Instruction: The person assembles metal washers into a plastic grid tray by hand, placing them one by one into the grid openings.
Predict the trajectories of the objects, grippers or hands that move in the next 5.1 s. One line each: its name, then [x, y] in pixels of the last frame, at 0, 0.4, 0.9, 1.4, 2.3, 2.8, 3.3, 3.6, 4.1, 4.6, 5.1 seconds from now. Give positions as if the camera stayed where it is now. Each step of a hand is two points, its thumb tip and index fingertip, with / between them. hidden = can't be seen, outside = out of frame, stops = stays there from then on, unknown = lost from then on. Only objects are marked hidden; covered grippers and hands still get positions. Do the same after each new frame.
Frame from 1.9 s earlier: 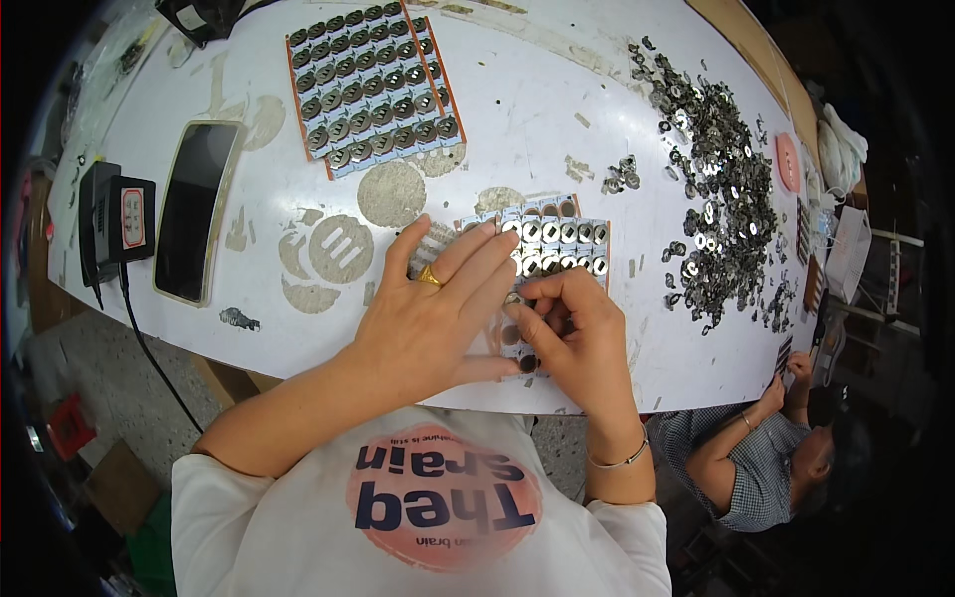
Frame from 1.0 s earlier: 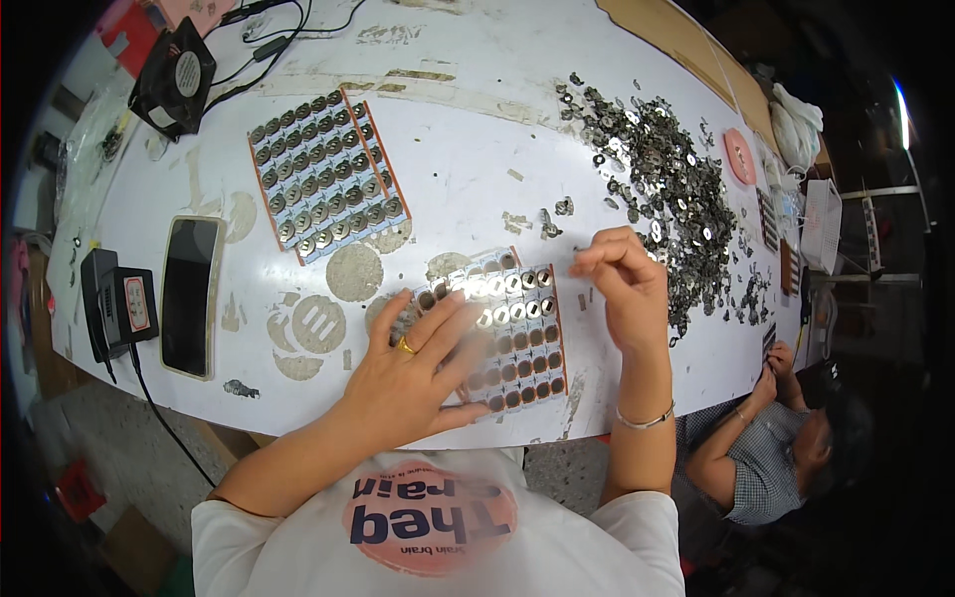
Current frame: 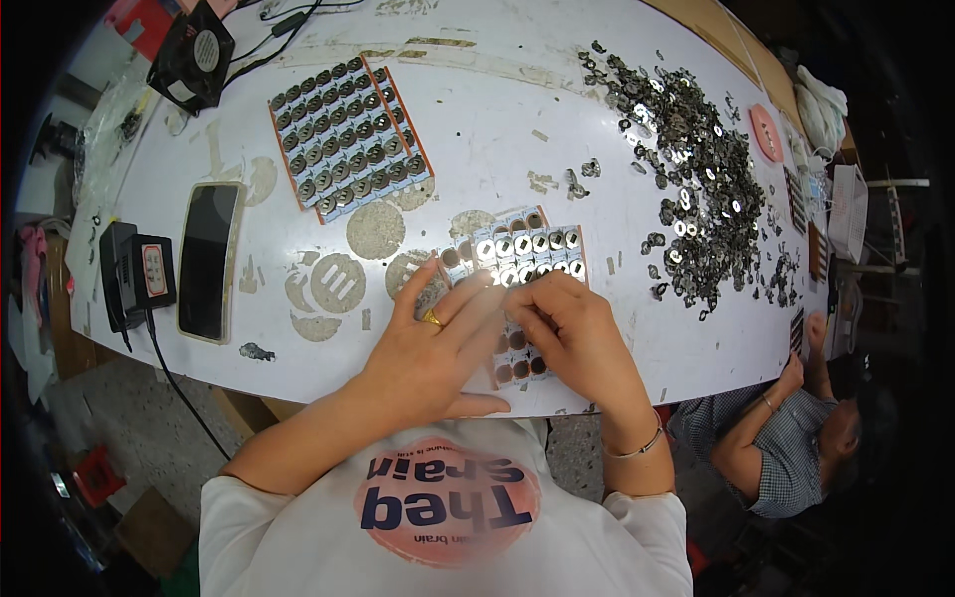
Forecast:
metal washer: hidden [578, 191] [575, 187] [531, 187] [522, 326] [540, 314] [528, 308] stops
metal washer: hidden hidden hidden hidden [578, 192] [578, 192] [578, 192] [578, 192] [579, 192] [592, 219] [569, 302]
left hand: [499, 399]/[489, 333] [503, 399]/[492, 330] [501, 393]/[509, 325] [501, 394]/[511, 325] [503, 348]/[502, 336] [506, 361]/[508, 318] [508, 397]/[503, 322] [507, 395]/[503, 324] [511, 392]/[504, 332] [508, 394]/[502, 325] [507, 390]/[517, 321]
right hand: [520, 319]/[512, 305] [521, 322]/[525, 312] [586, 176]/[581, 151] [541, 189]/[527, 158] [544, 327]/[549, 278] [547, 318]/[549, 296] [536, 312]/[537, 300] [538, 316]/[544, 300] [583, 207]/[579, 183] [602, 209]/[593, 193] [575, 301]/[570, 278]

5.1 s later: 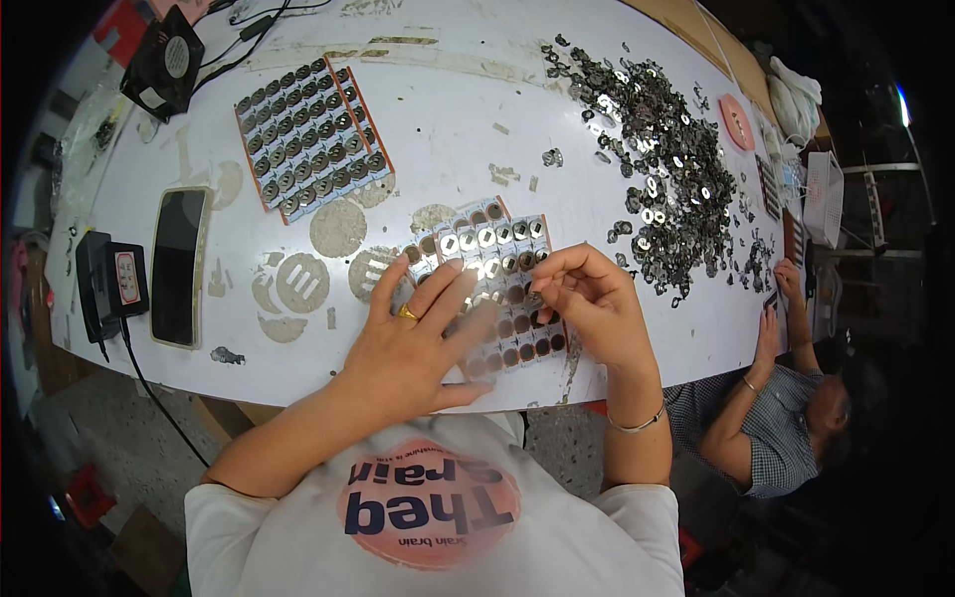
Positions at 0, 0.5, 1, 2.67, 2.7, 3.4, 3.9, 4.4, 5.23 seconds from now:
metal washer: [552, 157] [552, 157] [552, 157] [549, 266] [545, 275] [534, 287] stops
metal washer: hidden hidden hidden [543, 174] [543, 174] [543, 174] [543, 174] [562, 203] [548, 281]
right hand: [541, 292]/[535, 269] [528, 305]/[514, 284] [521, 297]/[518, 278] [560, 279]/[550, 256] [558, 288]/[545, 268] [535, 294]/[540, 282] [546, 267]/[546, 244] [570, 205]/[563, 190] [552, 288]/[551, 273]

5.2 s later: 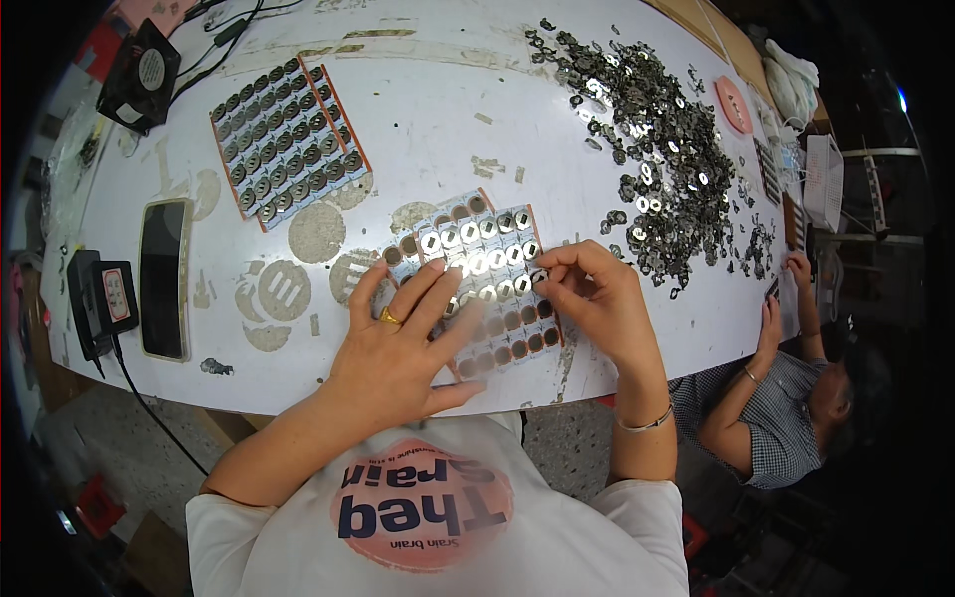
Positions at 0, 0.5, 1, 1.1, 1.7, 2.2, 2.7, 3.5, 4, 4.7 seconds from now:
metal washer: hidden [616, 219] [611, 227] [605, 246] [472, 335] [472, 335] hidden hidden hidden hidden
metal washer: hidden hidden hidden hidden hidden hidden [609, 223] [502, 313] [504, 357] [486, 323]
right hand: [545, 283]/[543, 268] [577, 268]/[577, 241] [616, 238]/[620, 219] [607, 250]/[609, 231] [486, 333]/[480, 326] [477, 348]/[480, 327] [613, 237]/[614, 211] [526, 311]/[520, 279] [511, 362]/[505, 338] [502, 326]/[496, 321]

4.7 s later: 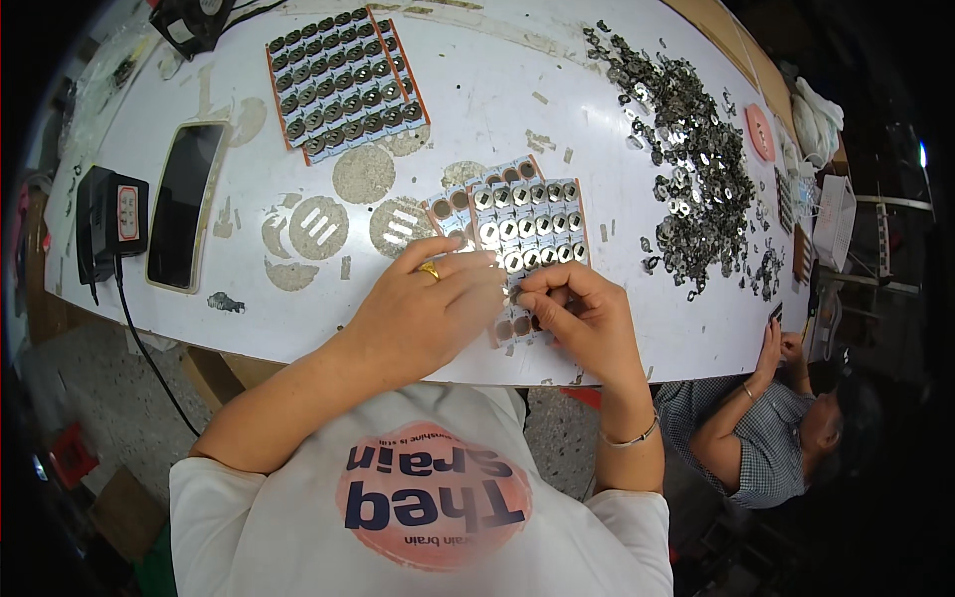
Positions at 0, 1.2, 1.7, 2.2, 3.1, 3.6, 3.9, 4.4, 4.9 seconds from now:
blue grid tray with orange edges, partly filled: [528, 260] [528, 260] [528, 260] [528, 260] [524, 253] [522, 250] [526, 247] [518, 237] [521, 236]
empty blue grid tray with orange edges: [489, 216] [489, 216] [489, 216] [489, 216] [489, 216] [483, 212] [484, 210] [473, 200] [477, 200]
metal washer: hidden hidden hidden hidden hidden hidden [643, 237] [607, 229] [552, 299]
left hand: [479, 310]/[483, 299] [505, 312]/[509, 290] [493, 353]/[501, 310] [491, 355]/[502, 309] [491, 355]/[498, 310] [490, 354]/[511, 304] [492, 346]/[521, 295] [499, 338]/[516, 283] [530, 310]/[542, 284]
right hand: [530, 299]/[525, 293] [544, 306]/[547, 267] [553, 294]/[545, 280] [540, 298]/[540, 285] [533, 309]/[538, 292] [547, 320]/[543, 289] [648, 261]/[644, 228] [626, 250]/[615, 222] [561, 311]/[560, 277]

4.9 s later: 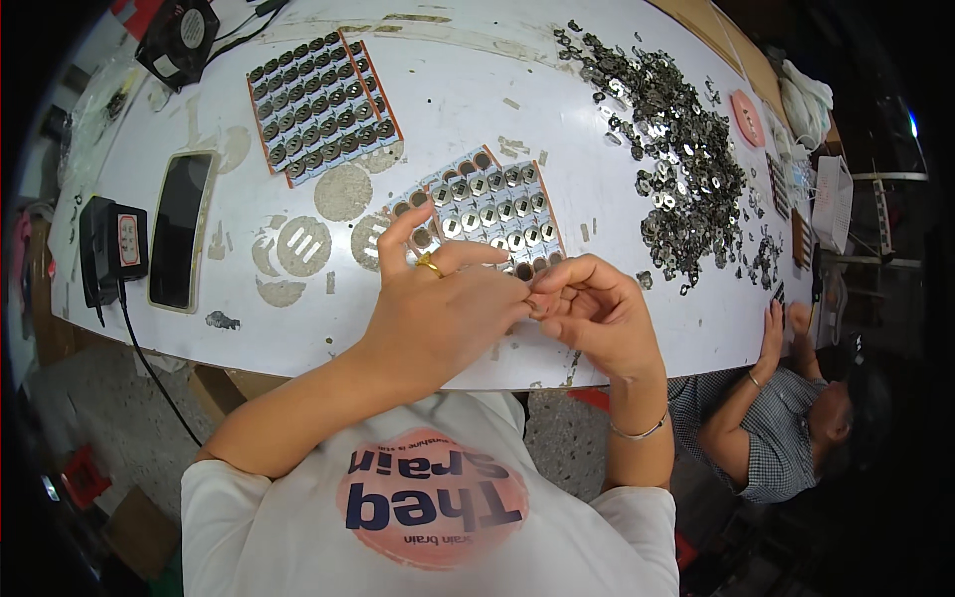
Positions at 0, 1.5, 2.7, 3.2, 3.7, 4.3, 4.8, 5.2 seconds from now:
metal washer: [533, 303] [517, 274] hidden hidden [523, 274] stops
metal washer: hidden hidden [552, 282] [551, 290] [567, 275] [539, 268] stops
left hand: [512, 315]/[521, 288] [483, 341]/[497, 294] [532, 290]/[532, 275] [519, 314]/[521, 277] [498, 336]/[515, 290] stops
right hand: [543, 314]/[539, 281] [534, 284]/[534, 265] [557, 300]/[556, 281] [552, 301]/[556, 261] [570, 274]/[569, 254] [547, 277]/[544, 257] [568, 279]/[566, 261] [605, 251]/[602, 216]

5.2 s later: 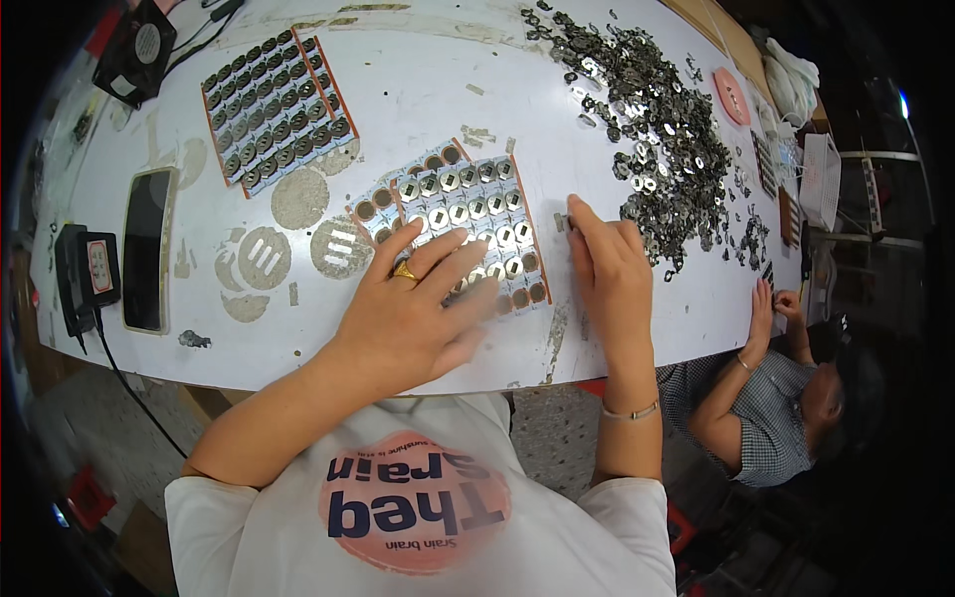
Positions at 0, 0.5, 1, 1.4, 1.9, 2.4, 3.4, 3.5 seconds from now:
metal washer: [566, 224] [491, 297] [516, 282] [527, 271] stops
left hand: [467, 334]/[485, 295] [476, 324]/[472, 303] [466, 324]/[478, 277] [460, 339]/[467, 272] [461, 341]/[466, 276] [461, 342]/[470, 279] [422, 308]/[431, 252] [423, 307]/[432, 257]
right hand: [583, 241]/[577, 205] [514, 312]/[506, 293] [525, 294]/[521, 274] [530, 275]/[530, 262] [534, 275]/[536, 254] [580, 253]/[580, 229] [572, 200]/[573, 165] [574, 202]/[576, 165]

